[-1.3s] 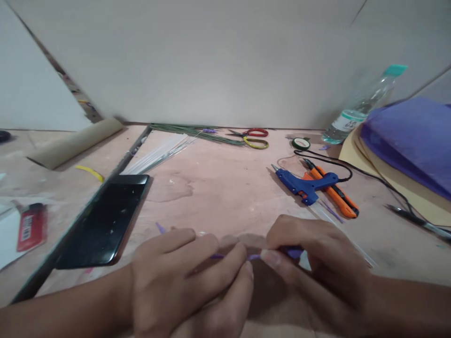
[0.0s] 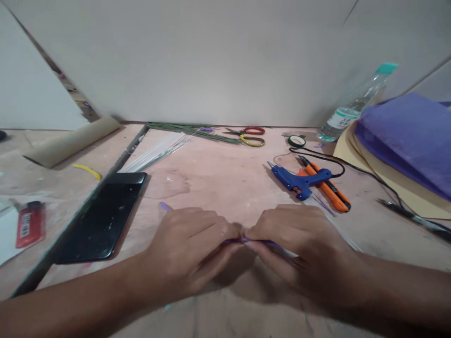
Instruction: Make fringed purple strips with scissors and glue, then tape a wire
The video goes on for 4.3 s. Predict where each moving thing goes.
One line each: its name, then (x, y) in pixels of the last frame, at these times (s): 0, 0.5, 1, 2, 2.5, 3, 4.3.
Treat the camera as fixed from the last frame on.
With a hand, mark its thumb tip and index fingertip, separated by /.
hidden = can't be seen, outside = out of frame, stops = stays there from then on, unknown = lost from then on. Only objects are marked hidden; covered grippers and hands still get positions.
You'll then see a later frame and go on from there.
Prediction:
purple paper strip: (243, 240) (248, 249) (243, 246) (260, 252) (259, 257) (251, 221) (218, 216)
left hand: (241, 240)/(242, 241) (236, 242)/(239, 250) (245, 246)/(245, 243) (237, 250)/(241, 259) (237, 238)/(239, 246) (261, 273)/(248, 270) (214, 215)/(227, 243)
right hand: (250, 242)/(251, 250) (258, 248)/(259, 264) (253, 252)/(257, 263) (251, 255)/(253, 265) (249, 259)/(254, 271) (258, 230)/(262, 243) (245, 140)/(247, 133)

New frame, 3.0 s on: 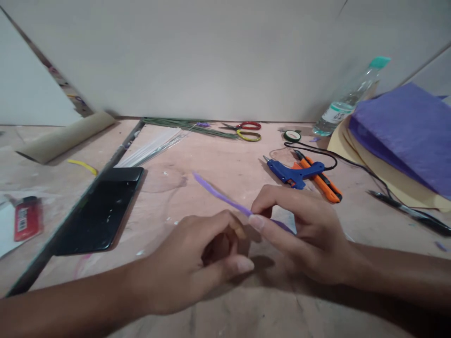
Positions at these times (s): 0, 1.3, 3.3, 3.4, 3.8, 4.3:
purple paper strip: (244, 210) (212, 206) (198, 236) (199, 237) (202, 240) (204, 240)
red and yellow scissors: (240, 130) (241, 130) (250, 228) (249, 228) (250, 230) (250, 232)
left hand: (253, 258)/(241, 257) (208, 205)/(221, 232) (224, 237)/(234, 272) unknown
right hand: (251, 219)/(255, 231) (241, 135)/(243, 128) (268, 239)/(268, 234) (269, 237)/(267, 234) (260, 235)/(264, 231) (265, 237)/(265, 231)

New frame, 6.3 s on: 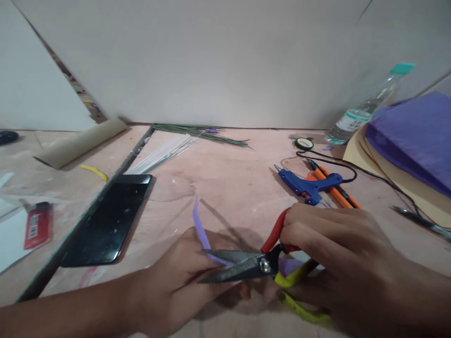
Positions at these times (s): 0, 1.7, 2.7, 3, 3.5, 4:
purple paper strip: (220, 261) (239, 260) (251, 229) (247, 231) (247, 248) (241, 248)
red and yellow scissors: (272, 268) (289, 223) (268, 134) stops
left hand: (247, 283)/(260, 307) (257, 269)/(257, 303) (229, 201)/(235, 187) (202, 183)/(196, 154) (236, 233)/(243, 244) (235, 234)/(234, 244)
right hand: (274, 260)/(280, 259) (271, 220)/(302, 220) (252, 250)/(271, 263) (254, 250)/(256, 240) (262, 251)/(260, 258) (266, 269)/(260, 282)

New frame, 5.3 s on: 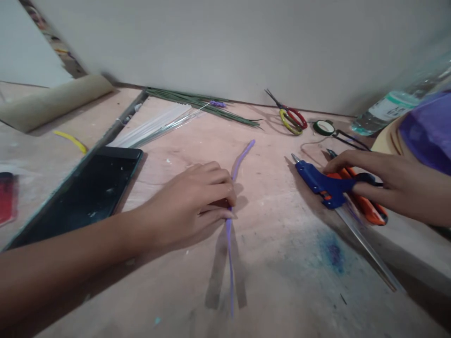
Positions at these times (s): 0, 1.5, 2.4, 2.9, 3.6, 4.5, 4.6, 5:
blue hot glue gun: (328, 186) (303, 251) (299, 248) (299, 248) (300, 248) (302, 254) stops
right hand: (342, 183)/(325, 172) (286, 243)/(288, 236) (282, 238)/(289, 238) (283, 240)/(295, 238) (285, 239)/(297, 241) (290, 233)/(295, 243) (291, 233)/(295, 241) (292, 238)/(295, 244)

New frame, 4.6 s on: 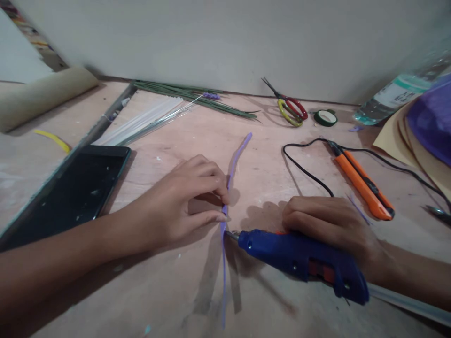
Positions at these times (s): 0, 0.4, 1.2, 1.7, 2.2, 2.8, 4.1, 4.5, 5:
purple paper strip: (223, 224) (224, 225) (225, 225) (225, 225) (225, 223) (244, 224) (268, 299) (266, 305) (262, 296)
blue hot glue gun: (302, 257) (302, 261) (305, 268) (306, 271) (372, 279) (381, 182) stops
left hand: (228, 214)/(228, 211) (229, 212)/(229, 211) (226, 211)/(229, 209) (227, 211)/(229, 210) (231, 213)/(234, 209) (225, 222)/(222, 225) unknown
right hand: (290, 233)/(295, 242) (291, 239)/(294, 245) (291, 249)/(293, 252) (296, 250)/(292, 253) (343, 233)/(320, 228) (273, 270)/(265, 193) unknown

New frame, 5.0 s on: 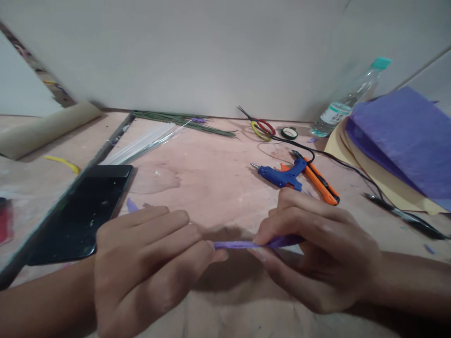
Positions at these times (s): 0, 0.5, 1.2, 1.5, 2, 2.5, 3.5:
purple paper strip: (234, 245) (234, 241) (236, 250) (237, 253) (238, 257) (236, 257) (237, 243)
left hand: (205, 257)/(208, 258) (195, 251)/(227, 244) (196, 257)/(219, 263) (202, 263)/(227, 265) (202, 268)/(219, 269) (212, 275)/(231, 267) (216, 240)/(225, 244)
right hand: (258, 247)/(259, 247) (269, 248)/(267, 224) (250, 244)/(257, 260) (251, 252)/(258, 266) (249, 253)/(249, 271) (246, 259)/(251, 268) (289, 151)/(310, 183)

